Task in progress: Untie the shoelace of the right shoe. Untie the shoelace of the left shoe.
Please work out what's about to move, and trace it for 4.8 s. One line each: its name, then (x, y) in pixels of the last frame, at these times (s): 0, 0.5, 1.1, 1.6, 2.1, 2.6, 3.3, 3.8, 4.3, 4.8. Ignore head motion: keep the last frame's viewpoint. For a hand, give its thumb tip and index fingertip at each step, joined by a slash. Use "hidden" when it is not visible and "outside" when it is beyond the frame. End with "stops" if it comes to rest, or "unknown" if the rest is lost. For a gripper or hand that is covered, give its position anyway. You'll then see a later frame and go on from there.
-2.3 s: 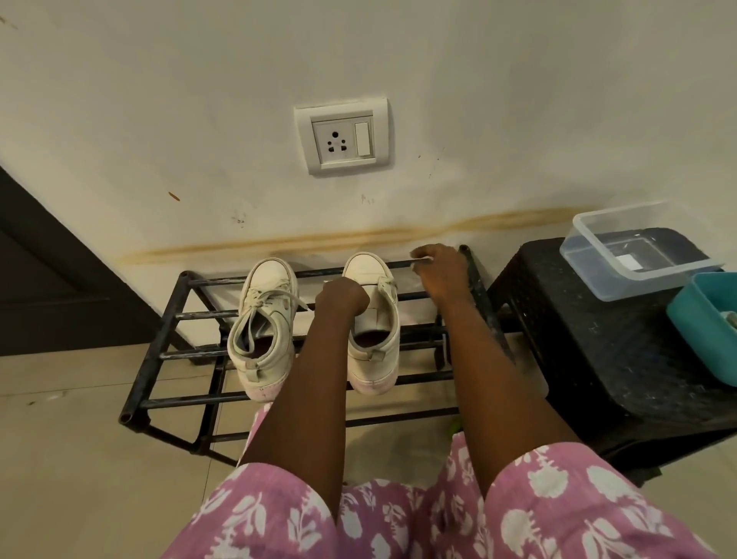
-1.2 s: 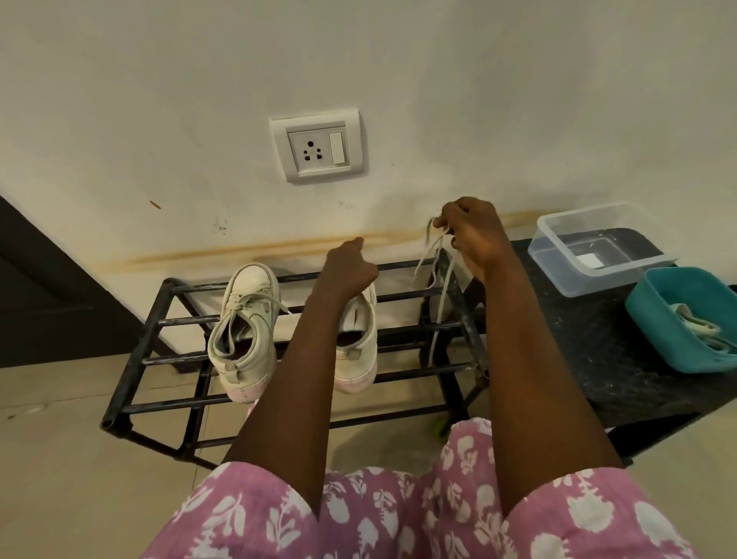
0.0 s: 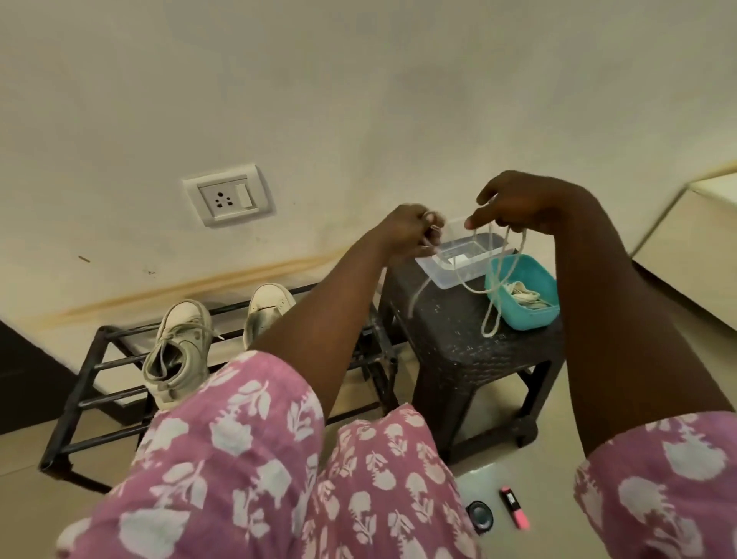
white sneaker (right foot): (268, 313) (268, 313) (268, 313) (268, 313) (272, 323) (278, 328) stops
white sneaker (left foot): (179, 352) (179, 352) (179, 352) (179, 352) (179, 352) (179, 352) (175, 360) (187, 363) (204, 362) (206, 363)
white shoelace (right sneaker's): (488, 271) (464, 285) (465, 299) (469, 299) (478, 311) stops
white shoelace (left sneaker's): (180, 333) (180, 333) (180, 333) (180, 333) (180, 333) (180, 333) (209, 338) (189, 337) (209, 330) (190, 324)
left hand: (425, 222)/(437, 228) (455, 272)/(466, 276) (444, 307)/(440, 313) (426, 306)/(428, 304) (275, 312)/(262, 313) (258, 330)/(259, 327) (166, 323)/(166, 317) (172, 329)/(171, 342) (200, 326)/(189, 333) (146, 285)/(150, 285)
right hand: (466, 227)/(486, 217) (479, 239)/(478, 241) (457, 318)/(457, 293) (454, 308)/(459, 301) (303, 321)/(315, 326) (300, 321)/(306, 322) (223, 322)/(220, 321) (178, 350)/(196, 335) (201, 343)/(211, 335) (206, 330)/(213, 335)

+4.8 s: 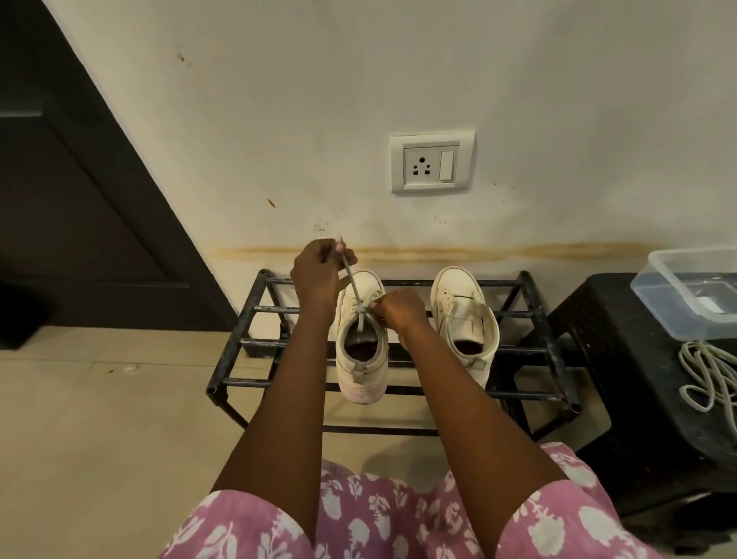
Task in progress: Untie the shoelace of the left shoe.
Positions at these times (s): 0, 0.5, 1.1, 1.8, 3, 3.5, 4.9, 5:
white shoelace (left sneaker's): (356, 292) (352, 269) (361, 296) (365, 315) (366, 311) (362, 301) (368, 307) (363, 309)
left hand: (338, 245)/(343, 246) (297, 190)/(304, 188) (327, 306)/(322, 306) (351, 308)/(357, 304) (356, 301)/(357, 306) (328, 256)/(338, 286) (347, 334)/(335, 327) (355, 328)/(342, 326)
right hand: (373, 304)/(376, 310) (365, 313)/(367, 306) (382, 267)/(381, 270) (380, 307)/(379, 307) (371, 314)/(359, 310) (379, 293)/(373, 291) (389, 294)/(380, 268) (370, 325)/(368, 305)

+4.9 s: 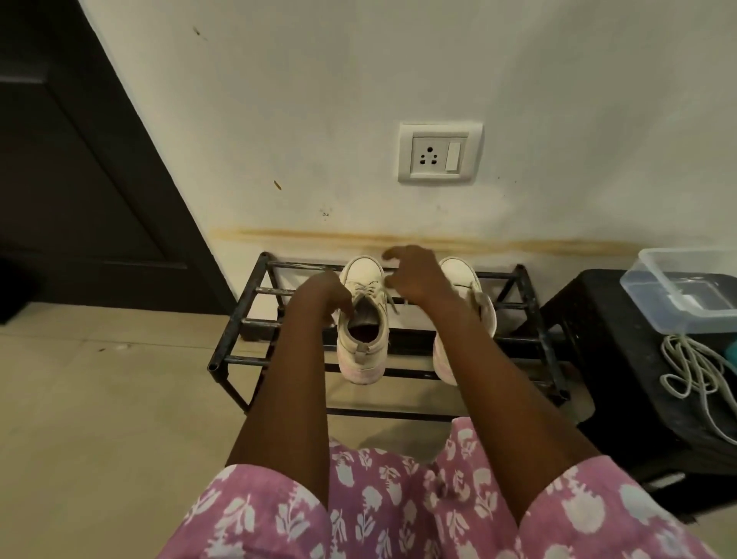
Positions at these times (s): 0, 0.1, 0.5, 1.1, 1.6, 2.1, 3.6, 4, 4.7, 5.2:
white shoelace (left sneaker's): (370, 290) (365, 292) (362, 290) (355, 291) (360, 289) (354, 289) (362, 286) (361, 285) (378, 286) (370, 284)
left hand: (348, 316)/(336, 309) (357, 310)/(343, 308) (356, 298)/(345, 307) (357, 296)/(342, 306) (358, 297)/(348, 311) (358, 298)/(352, 309) (356, 299)/(351, 309) (356, 296)/(350, 310) (362, 287)/(365, 283) (347, 272)/(346, 275)
right hand: (391, 278)/(384, 253) (371, 308)/(369, 289) (374, 288)/(374, 289) (364, 280)/(363, 285) (372, 281)/(376, 271) (361, 282)/(364, 278) (358, 287)/(362, 274) (376, 272)/(372, 273) (398, 275)/(386, 274) (372, 297)/(380, 299)

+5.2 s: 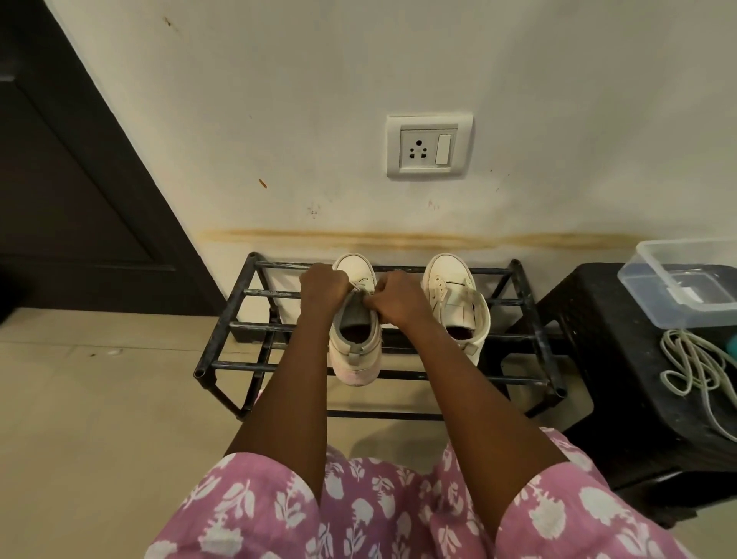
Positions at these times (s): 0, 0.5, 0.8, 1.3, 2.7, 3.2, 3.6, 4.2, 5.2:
white shoelace (left sneaker's): (360, 286) (357, 288) (352, 287) (342, 290) (362, 289) (346, 288) (344, 290) (336, 291) (352, 284)
left hand: (337, 273)/(336, 276) (338, 294)/(350, 284) (339, 287)/(341, 283) (313, 286)/(317, 266) (359, 291)/(357, 288) (319, 281)/(322, 278) (315, 279)/(319, 277) (303, 287)/(298, 291) (337, 277)/(337, 283)

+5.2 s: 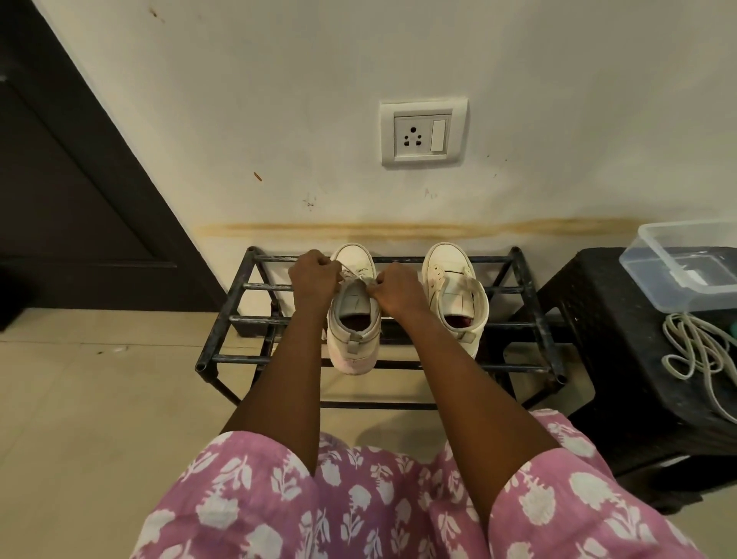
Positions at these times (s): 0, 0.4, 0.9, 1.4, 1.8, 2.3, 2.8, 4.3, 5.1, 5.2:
white shoelace (left sneaker's): (350, 274) (350, 275) (333, 275) (359, 274) (360, 275) (320, 272) (355, 271) (341, 276) (355, 273) (358, 274)
left hand: (334, 267)/(335, 274) (340, 277)/(344, 259) (298, 263)/(299, 269) (357, 281)/(360, 274) (355, 273)/(353, 269) (255, 248)/(254, 253) (356, 275)/(354, 265) (321, 274)/(323, 285) (345, 283)/(328, 291) (345, 285)/(329, 294)
right hand: (364, 282)/(375, 290) (362, 285)/(372, 288) (359, 287)/(371, 287) (364, 285)/(373, 284) (362, 286)/(373, 287) (360, 287)/(374, 287) (362, 284)/(373, 286) (360, 280)/(355, 278) (365, 270)/(364, 272) (368, 273)/(367, 275)

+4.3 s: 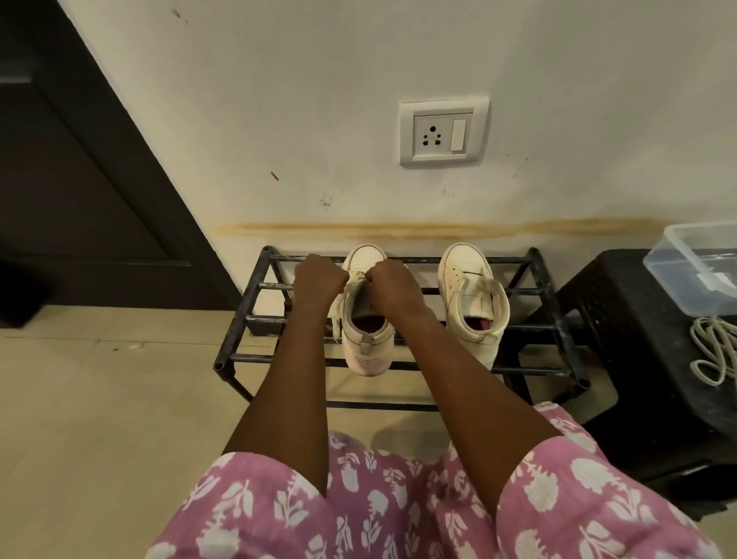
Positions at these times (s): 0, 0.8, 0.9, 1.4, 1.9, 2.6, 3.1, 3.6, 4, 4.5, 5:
white shoelace (left sneaker's): (357, 278) (371, 275) (373, 276) (357, 275) (387, 272) (374, 270) (388, 277) (355, 277) (376, 270) (386, 282) (394, 291)
left hand: (338, 276)/(339, 287) (362, 285)/(343, 293) (361, 287)/(344, 296) (359, 280)/(346, 294) (357, 287)/(346, 296) (363, 283)/(346, 295) (357, 285)/(345, 296) (356, 283)/(346, 297) (365, 281)/(348, 294) (356, 286)/(345, 297) (367, 286)/(343, 285)
right hand: (376, 282)/(370, 280) (381, 272)/(380, 274) (384, 276)/(383, 277) (373, 267)/(368, 267) (428, 255)/(432, 256) (397, 254)/(391, 253) (428, 255)/(428, 248) (367, 274)/(365, 270) (405, 253)/(401, 251) (413, 270)/(416, 263) (422, 273)/(419, 270)

